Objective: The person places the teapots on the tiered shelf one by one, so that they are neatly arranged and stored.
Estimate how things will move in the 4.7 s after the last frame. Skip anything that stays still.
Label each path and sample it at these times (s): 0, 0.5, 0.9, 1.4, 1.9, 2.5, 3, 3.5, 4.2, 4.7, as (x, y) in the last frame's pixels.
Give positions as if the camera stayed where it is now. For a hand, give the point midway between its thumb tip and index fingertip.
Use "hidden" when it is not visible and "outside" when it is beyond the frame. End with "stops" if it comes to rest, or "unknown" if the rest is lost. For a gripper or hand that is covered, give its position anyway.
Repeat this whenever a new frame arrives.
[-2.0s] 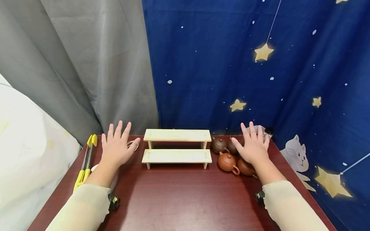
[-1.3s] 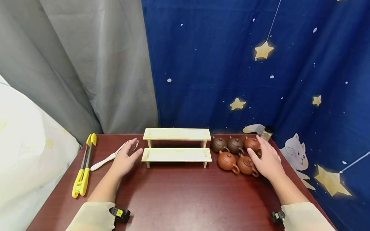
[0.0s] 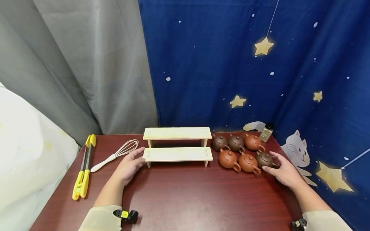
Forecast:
dark brown clay teapot: (265, 160) (265, 160) (263, 151) (230, 144) (192, 137) (166, 129) (158, 128) stops
right hand: (264, 160) (261, 160) (260, 151) (227, 143) (189, 137) (162, 129) (153, 127) (152, 128) (181, 134) (211, 147)

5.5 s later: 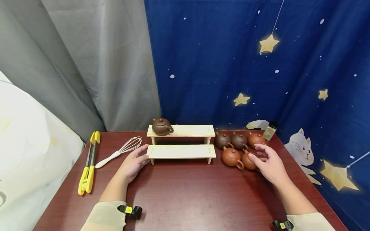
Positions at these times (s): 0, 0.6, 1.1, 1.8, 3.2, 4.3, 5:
reddish clay teapot: (249, 161) (250, 160) (251, 160) (244, 148) (187, 125) (183, 126) (184, 126)
right hand: (249, 150) (247, 156) (245, 159) (240, 146) (182, 123) (181, 122) (208, 136)

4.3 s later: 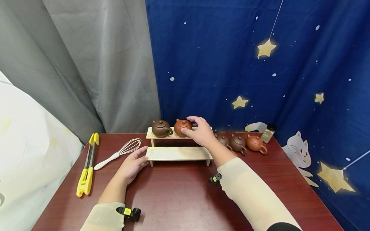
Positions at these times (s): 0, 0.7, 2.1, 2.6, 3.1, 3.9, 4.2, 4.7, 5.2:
reddish clay teapot: hidden hidden (229, 158) (229, 152) (212, 135) (204, 127) stops
right hand: (181, 124) (207, 138) (225, 157) (224, 151) (207, 134) (199, 125) (201, 124) (228, 142) (254, 146)

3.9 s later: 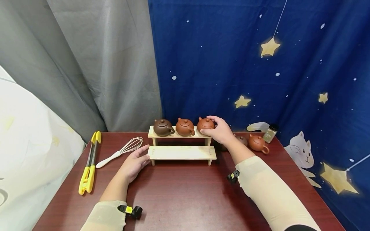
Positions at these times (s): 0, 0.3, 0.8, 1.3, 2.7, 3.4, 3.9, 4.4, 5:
reddish clay teapot: (257, 143) (257, 143) (257, 143) (257, 143) (257, 142) (236, 151) (198, 158) (170, 152) (163, 147)
right hand: (200, 124) (203, 124) (230, 142) (256, 145) (255, 141) (233, 149) (194, 157) (166, 152) (158, 147)

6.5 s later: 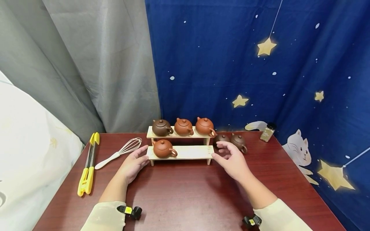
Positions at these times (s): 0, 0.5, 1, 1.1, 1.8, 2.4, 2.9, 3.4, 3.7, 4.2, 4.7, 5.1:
dark brown clay teapot: (238, 141) (238, 141) (238, 141) (237, 142) (238, 141) (242, 143) (236, 150) (210, 155) (199, 154) (187, 149) (184, 147) (183, 148)
right hand: (211, 150) (231, 142) (240, 138) (239, 138) (235, 140) (240, 142) (233, 148) (207, 155) (195, 153) (183, 147) (179, 146) (182, 145)

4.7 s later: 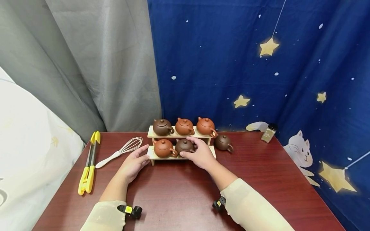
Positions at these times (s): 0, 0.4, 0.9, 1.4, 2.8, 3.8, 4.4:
dark brown clay teapot: (223, 142) (223, 142) (223, 142) (223, 142) (223, 141) (224, 148) (209, 149)
right hand: (180, 146) (183, 145) (202, 147) (221, 143) (220, 140) (221, 147) (206, 148)

